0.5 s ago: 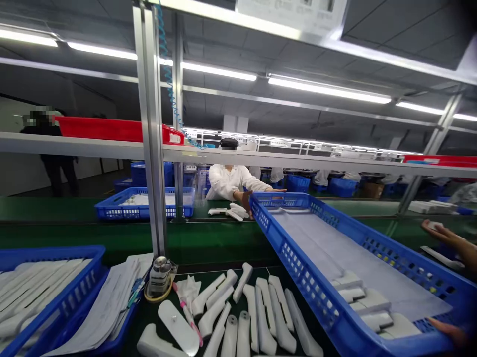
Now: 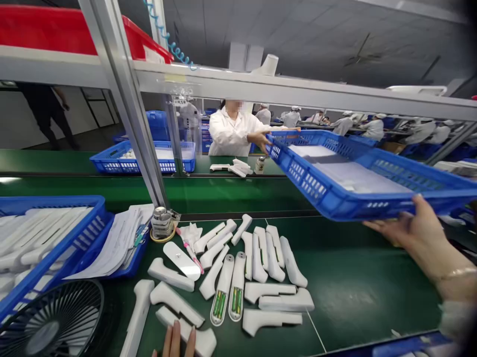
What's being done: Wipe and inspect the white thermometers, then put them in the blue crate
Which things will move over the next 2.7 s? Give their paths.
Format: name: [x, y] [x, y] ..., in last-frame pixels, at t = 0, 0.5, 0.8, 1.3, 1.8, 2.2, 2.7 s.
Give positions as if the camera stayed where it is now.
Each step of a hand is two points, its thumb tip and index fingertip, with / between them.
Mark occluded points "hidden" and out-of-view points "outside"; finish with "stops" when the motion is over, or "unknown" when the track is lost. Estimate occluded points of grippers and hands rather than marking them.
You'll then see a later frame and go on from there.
blue plastic crate with white liner: [365, 178] [310, 159] stops
pile of white thermometers: [250, 273] [250, 273] [254, 273] [278, 271] [335, 264] [353, 261] [339, 246]
white thermometer: [209, 237] [209, 237] [209, 237] [209, 237] [209, 237] [209, 237] [235, 234]
right hand: [415, 206]/[388, 199] [274, 326]/[267, 269] [242, 269]/[249, 243] [278, 261]/[278, 240] [340, 251]/[336, 236] [347, 254]/[343, 236] [325, 269]/[313, 257]

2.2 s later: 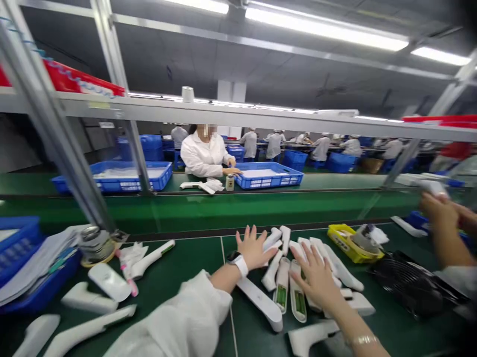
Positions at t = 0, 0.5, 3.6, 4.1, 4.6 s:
pile of white thermometers: [302, 278] [286, 263] stops
white thermometer: [36, 335] [36, 335] [75, 333] [91, 337] [101, 256]
white thermometer: [110, 282] [110, 282] hidden [184, 264] [157, 233]
white thermometer: [153, 258] [180, 253] hidden hidden hidden
left hand: [275, 250]/[264, 232] [174, 273]/[176, 256] outside [82, 352]/[101, 328] [105, 256]/[106, 250]
right hand: [287, 269]/[286, 250] [262, 288]/[254, 275] unknown

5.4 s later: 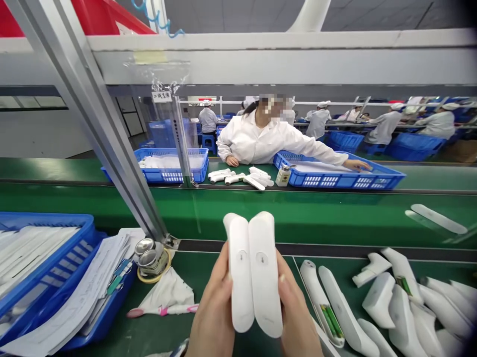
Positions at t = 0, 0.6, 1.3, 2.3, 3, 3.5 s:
white thermometer: [239, 270] [240, 265] [257, 291] [248, 286] [248, 272] [233, 267]
white thermometer: [265, 273] [262, 264] [287, 263] [278, 283] [271, 270] [270, 269]
left hand: [230, 265]/[230, 242] [247, 281]/[235, 243] [268, 308]/[241, 253] [263, 295]/[256, 254] [250, 282]/[235, 233] [226, 262]/[232, 231]
right hand: [281, 271]/[265, 246] [257, 286]/[269, 244] [259, 267]/[269, 245] [265, 280]/[271, 252] [280, 248]/[276, 227] [280, 244]/[259, 237]

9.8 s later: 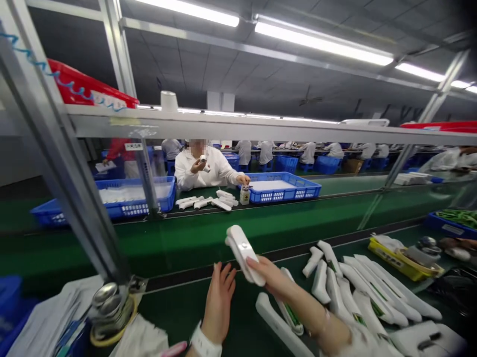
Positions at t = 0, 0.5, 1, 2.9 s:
pair of white thermometers: [244, 254] [222, 273] [222, 272] [142, 292]
left hand: [221, 267]/[232, 260] [197, 252]/[222, 248] [220, 258]/[218, 249] [153, 297]/[113, 272]
right hand: [245, 251]/[238, 257] [232, 274]/[221, 269] [231, 302]/[233, 262] outside

